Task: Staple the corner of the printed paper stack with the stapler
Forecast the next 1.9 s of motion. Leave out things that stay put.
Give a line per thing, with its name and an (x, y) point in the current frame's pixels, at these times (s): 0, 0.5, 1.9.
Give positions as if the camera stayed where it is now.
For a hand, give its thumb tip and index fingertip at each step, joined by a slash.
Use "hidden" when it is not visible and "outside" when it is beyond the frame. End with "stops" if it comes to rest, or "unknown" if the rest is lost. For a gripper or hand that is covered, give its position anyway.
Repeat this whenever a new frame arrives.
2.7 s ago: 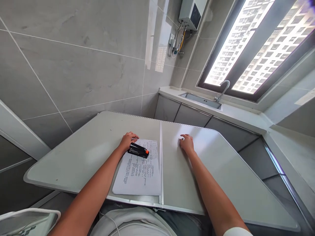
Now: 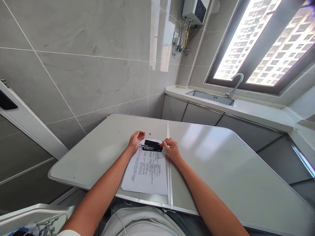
left hand: (140, 131)/(142, 133) (137, 130)/(142, 131) (154, 133)/(150, 133)
right hand: (162, 141)/(162, 147) (156, 146)/(152, 144) (161, 147)/(161, 145)

